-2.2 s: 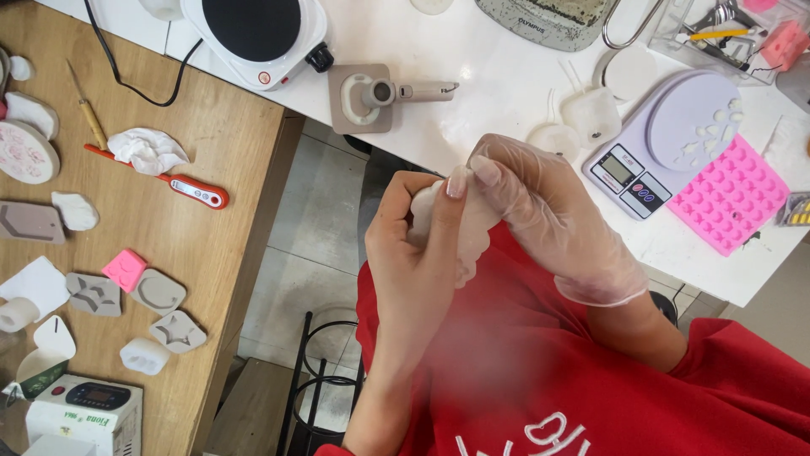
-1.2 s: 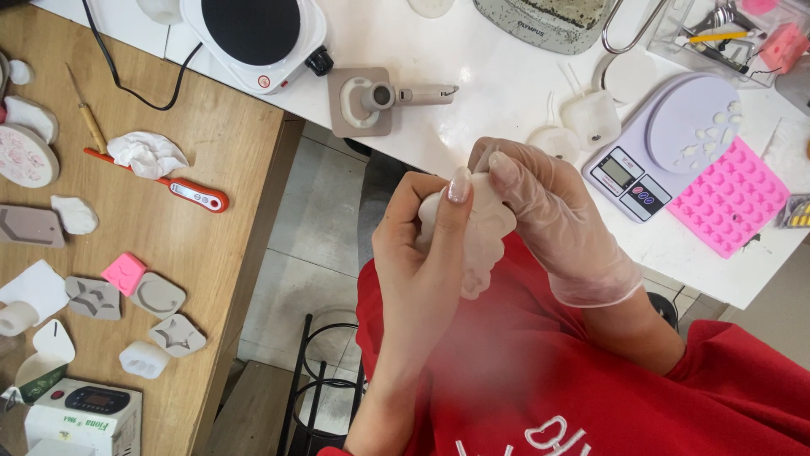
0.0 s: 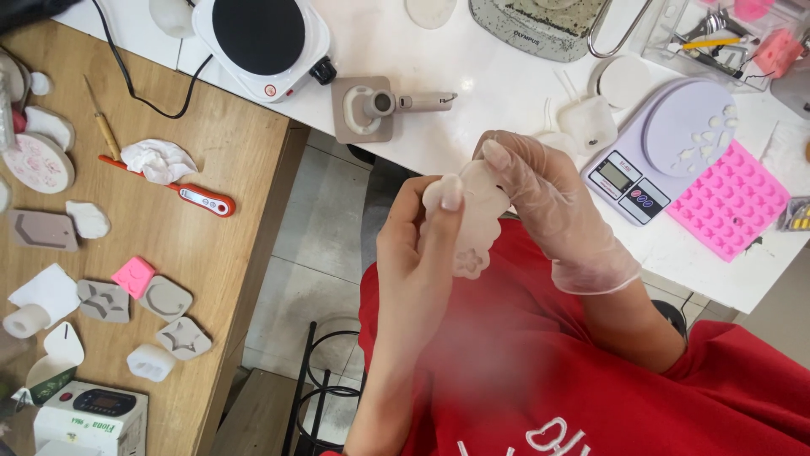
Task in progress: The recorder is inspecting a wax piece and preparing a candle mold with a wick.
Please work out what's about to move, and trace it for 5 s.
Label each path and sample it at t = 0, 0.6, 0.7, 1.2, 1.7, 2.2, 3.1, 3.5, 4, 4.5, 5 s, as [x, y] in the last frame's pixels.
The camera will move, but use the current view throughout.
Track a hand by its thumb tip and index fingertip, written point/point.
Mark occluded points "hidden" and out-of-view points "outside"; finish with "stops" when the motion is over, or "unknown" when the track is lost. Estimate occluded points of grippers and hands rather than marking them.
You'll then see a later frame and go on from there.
translucent white flower-shaped mold with wax: [471, 213] [477, 260] [472, 282] [451, 216] [462, 141] stops
small gray handheld blower: [404, 103] [404, 103] [404, 103] [404, 103] [404, 103] [382, 67] [501, 175] [479, 175] [488, 157] [498, 148] [477, 159]
left hand: [450, 193]/[468, 191] [490, 241]/[429, 184] [489, 251]/[424, 189] [458, 213]/[427, 167] [461, 146]/[437, 111] [470, 161]/[426, 126] [478, 173]/[448, 147] [472, 178]/[458, 145] [475, 178]/[448, 149] [473, 180]/[446, 150] [467, 180]/[440, 150]
right hand: [485, 146]/[479, 195] [506, 161]/[483, 205] [506, 169]/[481, 204] [550, 169]/[548, 164] [533, 169]/[532, 149] [414, 79]/[403, 49] [496, 198]/[508, 174] [477, 199]/[488, 176] [477, 173]/[495, 163] [484, 169]/[499, 169] [464, 180]/[485, 173]

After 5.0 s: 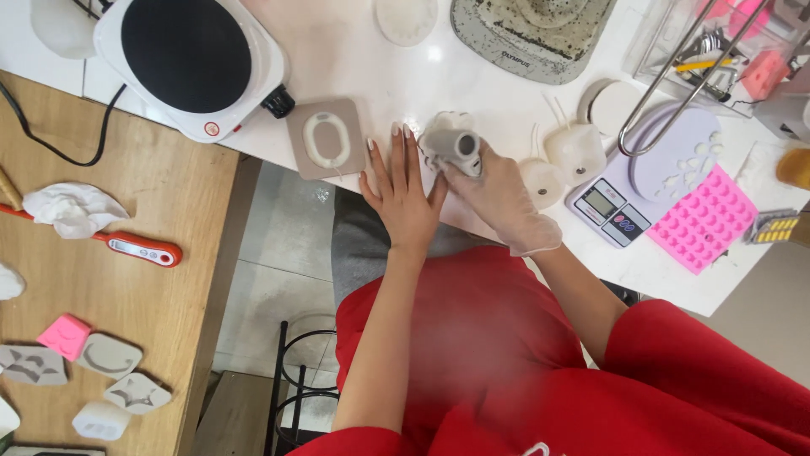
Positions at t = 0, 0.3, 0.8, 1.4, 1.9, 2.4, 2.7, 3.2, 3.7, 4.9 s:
small gray handheld blower: [457, 147] [452, 153] [459, 138] [493, 139] [495, 139] [449, 149] [453, 155] [465, 145] [479, 130] [508, 177]
left hand: [443, 166]/[412, 133] [441, 166]/[412, 132] [440, 163]/[409, 131] [444, 167]/[414, 133] [442, 166]/[413, 134] [436, 163]/[415, 130] [440, 164]/[417, 129] [445, 169]/[417, 131] [446, 162]/[417, 129] [451, 183]/[421, 146]
right hand: [441, 170]/[464, 159] [437, 173]/[456, 159] [441, 154]/[463, 139] [469, 155]/[488, 148] [469, 158]/[489, 150] [432, 173]/[453, 161] [438, 175]/[458, 159] [453, 166]/[471, 153] [458, 148]/[480, 137] [491, 139]/[480, 144]

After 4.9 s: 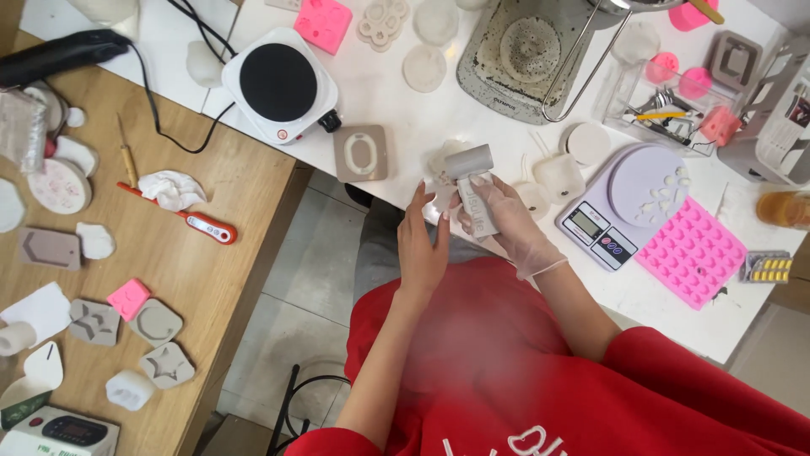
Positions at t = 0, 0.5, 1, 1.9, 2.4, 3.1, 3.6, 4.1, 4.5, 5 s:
translucent white flower-shaped mold with wax: [442, 162] [442, 162] [442, 162] [431, 115] [401, 78] [401, 78] hidden hidden hidden hidden
small gray handheld blower: [472, 184] [391, 241] [223, 265] [171, 248] [135, 283] stops
gray square mold with oval wax ring and wick: [361, 153] [361, 153] [361, 153] [361, 153] [361, 153] [354, 103] [386, 150] hidden hidden hidden
left hand: [445, 214]/[422, 183] [408, 194]/[387, 177] [231, 218]/[211, 233] [201, 214]/[158, 221] [248, 178]/[232, 175] [340, 112]/[341, 104] [314, 64]/[347, 74] [297, 260]/[359, 258] [264, 449]/[336, 412] outside
right hand: [475, 175]/[468, 182] [405, 263]/[412, 205] [394, 226]/[398, 184] [433, 122]/[466, 80] [412, 112]/[417, 86] [378, 70]/[383, 63] [408, 72]/[405, 21] [505, 206]/[485, 115] [518, 310]/[485, 207] [630, 419]/[578, 294]

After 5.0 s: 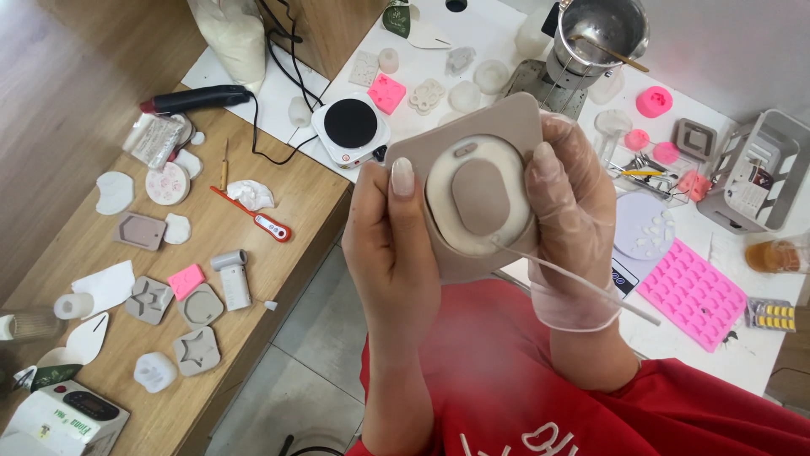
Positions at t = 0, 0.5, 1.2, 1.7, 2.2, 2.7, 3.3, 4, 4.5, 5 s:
gray square mold with oval wax ring and wick: [477, 193] [479, 192] [467, 156] [441, 160] [467, 201] [486, 214] [485, 216] [483, 216] [479, 217] [479, 221]
left hand: [407, 170]/[424, 220] [403, 164]/[423, 219] [383, 182]/[406, 190] [391, 167]/[405, 198] [415, 182]/[428, 211] [425, 188]/[440, 224] [423, 187]/[442, 219] [440, 182]/[445, 200] [430, 177]/[440, 199] [425, 177]/[435, 204]
right hand: [541, 150]/[524, 130] [546, 147]/[527, 131] [510, 144]/[514, 135] [505, 144]/[489, 148] [506, 151]/[502, 184] [549, 162]/[534, 189] [547, 164]/[529, 191] [519, 169]/[520, 186] [509, 167]/[511, 196] [510, 166]/[512, 198]

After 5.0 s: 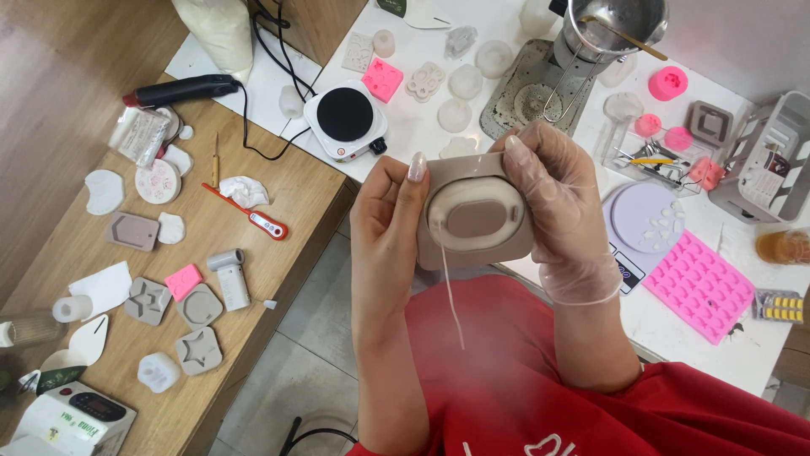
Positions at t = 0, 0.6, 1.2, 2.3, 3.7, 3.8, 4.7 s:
gray square mold with oval wax ring and wick: [475, 213] [442, 162] [449, 187] [451, 172] [443, 159] [444, 159] [443, 173]
left hand: [415, 165]/[427, 194] [404, 162]/[418, 194] [389, 160]/[421, 193] [449, 187]/[436, 167] [437, 175]/[418, 156] [436, 176]/[418, 157] [440, 185]/[422, 165]
right hand: [509, 150]/[511, 185] [500, 132]/[489, 153] [489, 122]/[470, 129] [437, 184]/[453, 172] [433, 159]/[445, 150] [428, 159]/[443, 150] [440, 176]/[444, 158]

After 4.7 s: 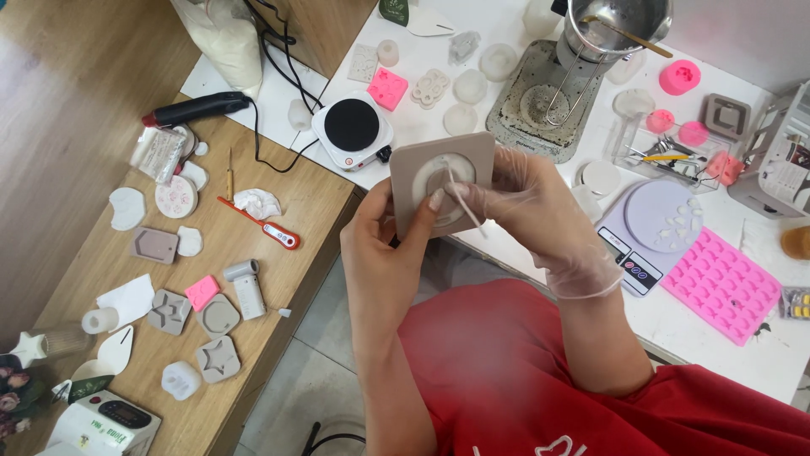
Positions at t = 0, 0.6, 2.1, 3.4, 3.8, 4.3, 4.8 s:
gray square mold with oval wax ring and wick: [443, 186] [439, 182] [433, 169] [418, 186] [423, 213] [430, 223] [433, 226]
left hand: [439, 199]/[422, 179] [434, 195]/[415, 180] [430, 188]/[411, 175] [440, 192]/[386, 191] [453, 216]/[400, 174] [457, 225]/[412, 186] [458, 231]/[417, 182]
right hand: [440, 190]/[443, 171] [431, 185]/[437, 164] [428, 166]/[438, 162] [447, 171]/[448, 148] [481, 203]/[464, 166] [488, 217]/[474, 184] [498, 228]/[487, 191]

